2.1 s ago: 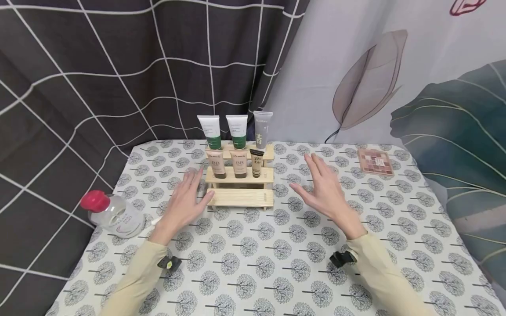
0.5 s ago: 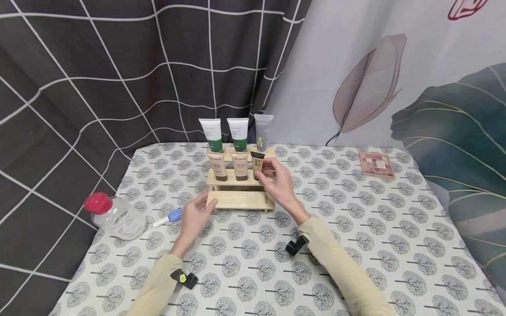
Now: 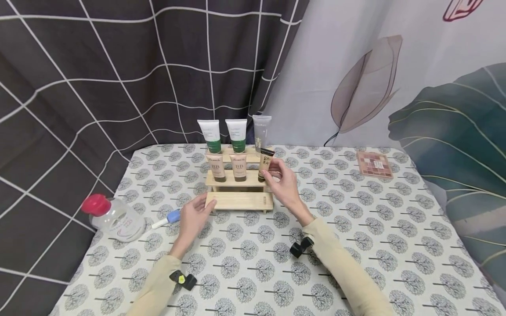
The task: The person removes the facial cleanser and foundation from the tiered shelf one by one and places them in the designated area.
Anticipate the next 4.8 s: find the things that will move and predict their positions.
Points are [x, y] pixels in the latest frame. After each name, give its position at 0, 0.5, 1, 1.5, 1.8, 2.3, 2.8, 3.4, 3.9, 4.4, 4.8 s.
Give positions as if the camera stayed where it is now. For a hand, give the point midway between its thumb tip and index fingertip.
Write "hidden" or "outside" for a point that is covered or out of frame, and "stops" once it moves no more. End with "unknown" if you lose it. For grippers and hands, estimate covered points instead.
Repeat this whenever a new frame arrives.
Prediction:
small beige foundation tube with black ends: [265, 164] [283, 164] [288, 178] [284, 191] [282, 194] [281, 197] [281, 201] stops
right hand: [267, 167] [285, 168] [292, 181] [288, 195] [286, 197] [289, 197] [288, 182] [262, 167] [244, 169] [242, 171] [248, 171]

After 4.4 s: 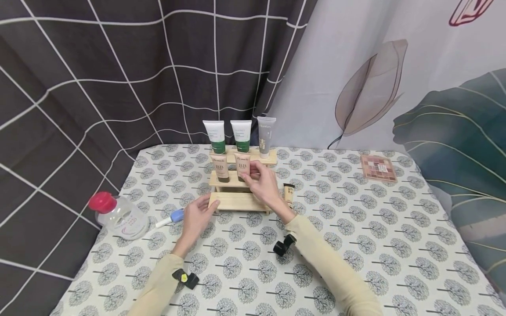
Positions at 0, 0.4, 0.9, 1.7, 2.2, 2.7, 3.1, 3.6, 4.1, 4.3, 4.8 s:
peach BB cream tube with black cap: [243, 167] [248, 165] [263, 165] [287, 165] [303, 174] [308, 186] [307, 196] [307, 200] stops
right hand: [246, 171] [252, 171] [266, 171] [292, 171] [309, 181] [316, 193] [314, 201] [315, 203] [317, 195] [313, 189] [292, 178]

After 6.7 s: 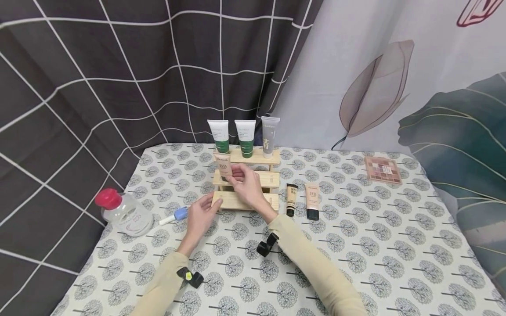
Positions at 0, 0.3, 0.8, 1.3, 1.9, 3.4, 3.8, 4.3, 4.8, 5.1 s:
peach BB cream tube with black cap: [225, 166] [226, 165] [237, 163] [254, 163] [275, 168] [326, 183] [335, 193] [336, 202] [340, 204] [340, 203]
right hand: [231, 173] [232, 172] [243, 173] [259, 174] [280, 178] [332, 194] [342, 202] [343, 208] [346, 211] [350, 205]

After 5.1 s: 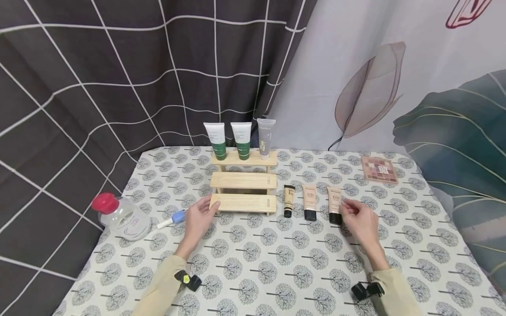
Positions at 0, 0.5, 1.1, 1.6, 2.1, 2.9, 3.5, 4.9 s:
translucent gray cleanser tube: [266, 137] [266, 137] [266, 137] [266, 137] [265, 137] [286, 129] [290, 144] [291, 165]
right hand: [347, 205] [329, 180] [297, 155] [273, 149] [269, 148] [287, 145] [291, 157] [294, 171]

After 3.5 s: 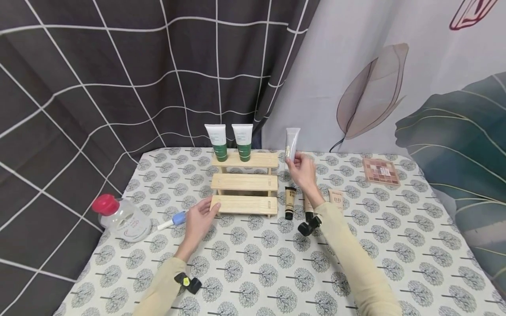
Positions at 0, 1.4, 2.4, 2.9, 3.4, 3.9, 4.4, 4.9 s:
translucent gray cleanser tube: [292, 146] [292, 167] stops
white and green cleanser tube: [244, 141] [244, 141] [244, 141] [244, 141] [243, 140] [248, 137] [259, 133] [279, 130]
right hand: [293, 158] [295, 173] [294, 149] [264, 148] [248, 152] [251, 150] [264, 145] [284, 142]

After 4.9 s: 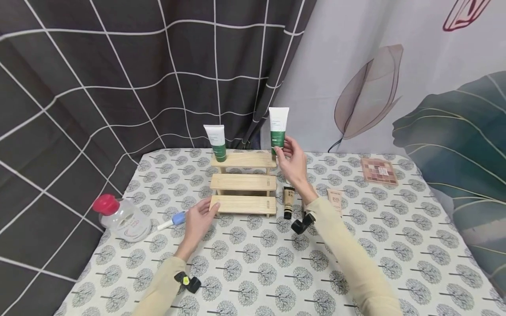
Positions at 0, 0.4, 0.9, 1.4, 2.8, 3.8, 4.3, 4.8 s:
white and green cleanser tube: [277, 130] [293, 132] [306, 144] [310, 156] [308, 167] stops
right hand: [282, 142] [297, 145] [311, 154] [317, 164] [317, 169] [273, 146] [247, 148] [229, 150]

